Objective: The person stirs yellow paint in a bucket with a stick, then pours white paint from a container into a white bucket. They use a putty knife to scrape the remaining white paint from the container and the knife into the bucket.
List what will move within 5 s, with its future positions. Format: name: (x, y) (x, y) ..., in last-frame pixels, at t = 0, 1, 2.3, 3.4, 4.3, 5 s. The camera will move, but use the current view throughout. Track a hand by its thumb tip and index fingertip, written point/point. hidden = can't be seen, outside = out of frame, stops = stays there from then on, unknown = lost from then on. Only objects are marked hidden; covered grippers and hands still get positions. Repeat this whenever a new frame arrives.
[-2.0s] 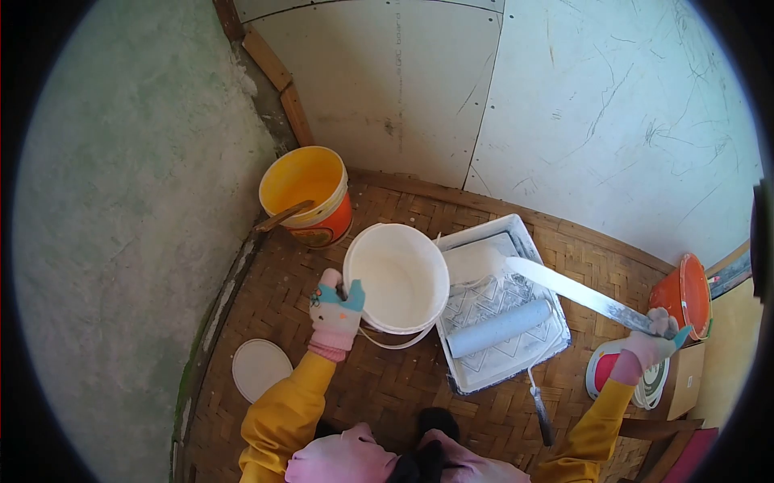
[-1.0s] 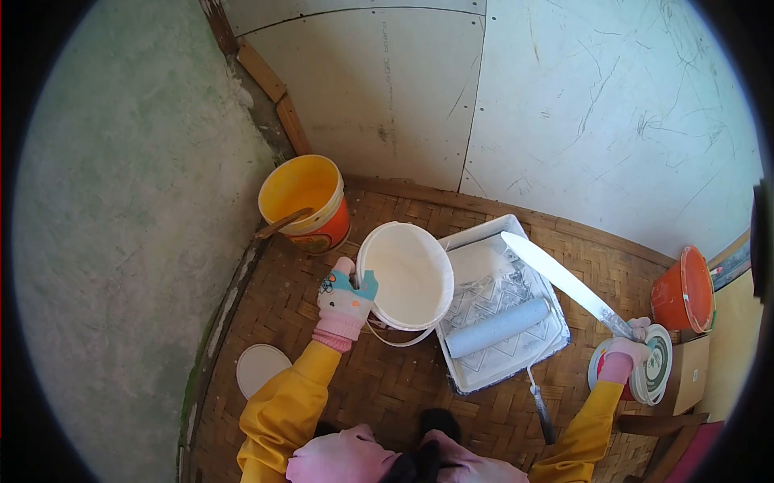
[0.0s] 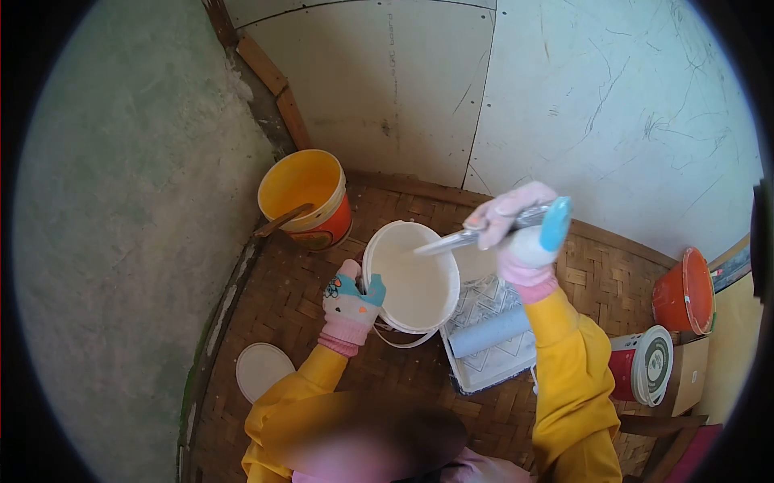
open white paint bucket with maroon label: (408, 280) (402, 290) (417, 274) (367, 292) (365, 294) hidden
long paint-coated blade: (478, 234) (470, 301) (559, 235) (577, 252) (551, 267) (551, 272)
left hand: (377, 280)/(364, 282) (386, 297)/(370, 298) (385, 270)/(370, 277) (319, 301)/(318, 314) (317, 305)/(319, 314) unknown
right hand: (575, 201)/(515, 215) (573, 257)/(548, 272) (680, 249)/(669, 253) (651, 226)/(635, 236) (606, 250)/(587, 277) (603, 266)/(588, 289)

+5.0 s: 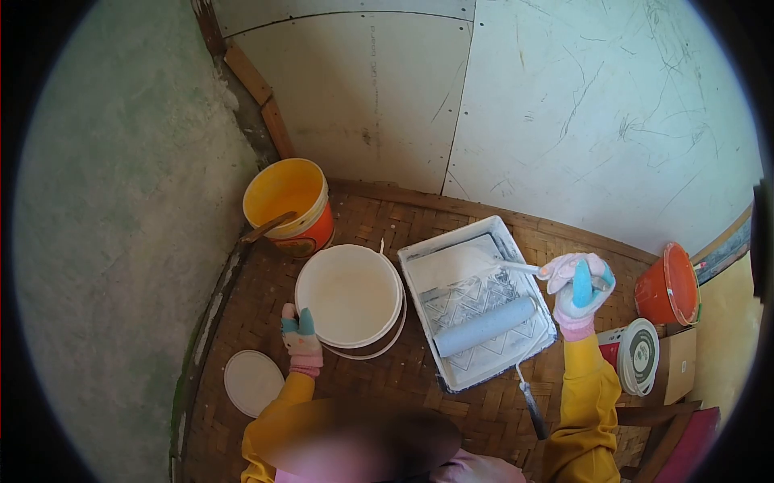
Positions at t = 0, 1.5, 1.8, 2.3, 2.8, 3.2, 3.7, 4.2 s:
open white paint bucket with maroon label: hidden (393, 286) (393, 286) (392, 286) (391, 287) (380, 283) (375, 284) (369, 285)
long paint-coated blade: (527, 268) (562, 289) (498, 288) (451, 250) (460, 287) (452, 290) (460, 279) (465, 266)
right hand: (578, 260)/(565, 282) (642, 321)/(640, 325) (624, 274)/(614, 291) (529, 211)/(505, 229) (543, 226)/(528, 244) (564, 265)/(553, 274) (585, 259)/(574, 271) (596, 244)/(585, 256)

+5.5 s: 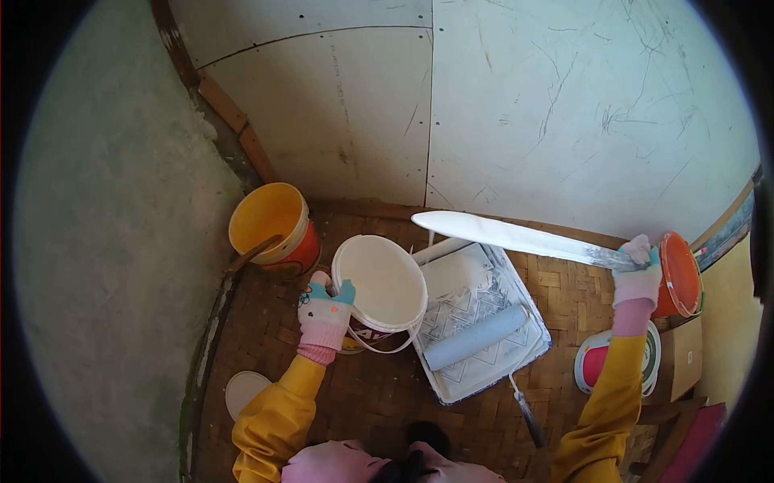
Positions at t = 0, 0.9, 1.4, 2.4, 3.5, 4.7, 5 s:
open white paint bucket with maroon label: (379, 291) (338, 312) (336, 318) (334, 319) (373, 306) (372, 318) (372, 319)
long paint-coated blade: (532, 242) (530, 267) (493, 291) (478, 346) (531, 301) (440, 308) (441, 325)
left hand: (347, 284)/(332, 293) (294, 325)/(294, 336) (294, 335)/(296, 344) (293, 335)/(297, 343) (343, 311)/(331, 320) (354, 332)/(343, 337) (352, 331)/(342, 337)
right hand: (654, 244)/(649, 258) (621, 241)/(598, 248) (594, 270)/(563, 279) (489, 417)/(488, 398) (642, 319)/(631, 323) (543, 244)/(509, 265) (542, 276)/(515, 294)

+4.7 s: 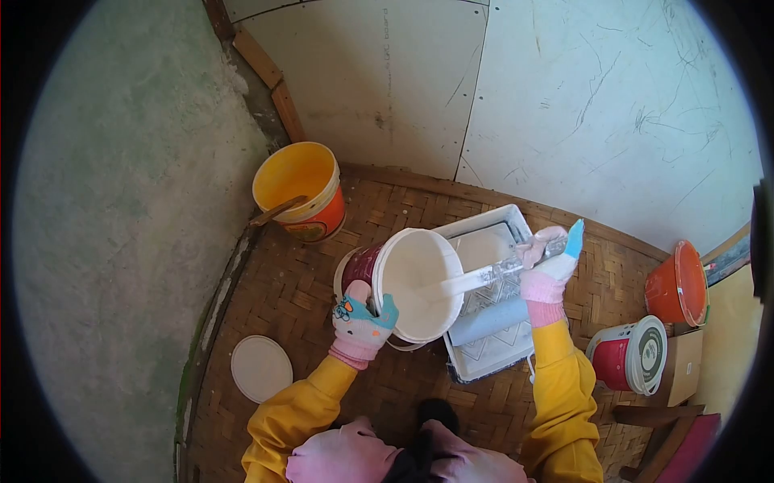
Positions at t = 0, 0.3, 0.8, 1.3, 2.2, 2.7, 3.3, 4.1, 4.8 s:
open white paint bucket with maroon label: (405, 284) (405, 285) (400, 272) (394, 270) (371, 283) (371, 283) (389, 271) (403, 262) (367, 277)
long paint-coated blade: (478, 278) (471, 298) (471, 281) (482, 269) (471, 260) (475, 260) (493, 249) (575, 248) (570, 249)
left hand: (385, 297)/(373, 302) (383, 295)/(371, 301) (365, 275)/(354, 287) (359, 274)/(347, 286) (329, 297)/(328, 309) (329, 297)/(328, 309) (351, 281)/(341, 294) (368, 262)/(354, 272) (321, 289)/(321, 298)
right hand: (582, 224)/(549, 241) (572, 258)/(547, 273) (590, 268)/(569, 273) (613, 261)/(594, 268) (622, 240)/(602, 250) (625, 241)/(606, 253) (637, 247)/(621, 253) (684, 262)/(667, 256) (663, 242)/(633, 234)

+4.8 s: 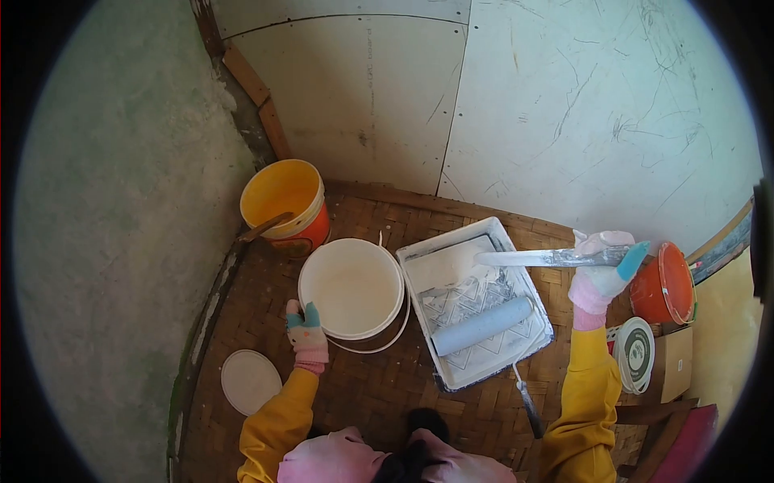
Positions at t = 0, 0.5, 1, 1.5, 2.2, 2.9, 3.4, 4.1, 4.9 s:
open white paint bucket with maroon label: (352, 291) (350, 292) (351, 292) (350, 292) (351, 292) (365, 285) (390, 284) (384, 293) (372, 292)
long paint-coated blade: (547, 257) (541, 268) (495, 291) (494, 293) (509, 290) (567, 286) (536, 279) (444, 291) (443, 287)
left hand: (308, 303)/(308, 312) (307, 305)/(307, 315) (307, 305)/(307, 317) (306, 305)/(306, 317) (306, 305)/(307, 317) (325, 299)/(319, 310) (363, 291)/(348, 298) (352, 303)/(340, 307) (336, 301)/(325, 309)
right hand: (639, 245)/(609, 240) (634, 262)/(589, 254) (550, 298)/(524, 307) (565, 292)/(546, 302) (574, 296)/(555, 305) (675, 306)/(657, 298) (650, 293)/(638, 297) (524, 234)/(493, 257) (480, 246)/(487, 258)

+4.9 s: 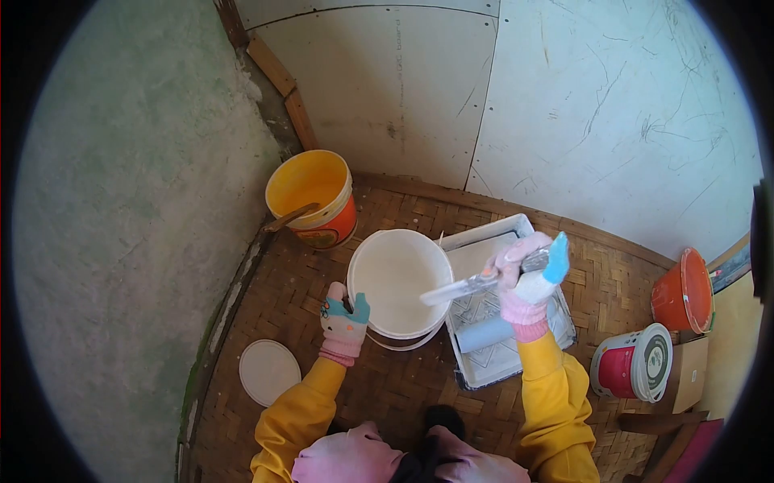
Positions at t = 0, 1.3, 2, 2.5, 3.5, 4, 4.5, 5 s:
open white paint bucket with maroon label: (399, 286) (394, 289) (410, 293) (414, 294) (414, 296) (413, 292) (410, 281) (409, 279)
long paint-coated blade: (474, 284) (420, 258) (463, 247) (481, 264) (491, 291) (475, 306) (504, 278) (506, 266)
left hand: (361, 294)/(350, 302) (358, 300)/(348, 309) (384, 307)/(374, 310) (390, 306)/(378, 310) (397, 314)/(386, 316) (390, 306)/(378, 310) (380, 291)/(369, 298) (376, 287)/(365, 299)
right hand: (513, 243)/(519, 256) (497, 231)/(460, 248) (537, 216)/(509, 236) (572, 231)/(533, 255) (563, 245)/(562, 248) (590, 286)/(566, 291) (629, 275)/(607, 278) (643, 261)/(622, 266)

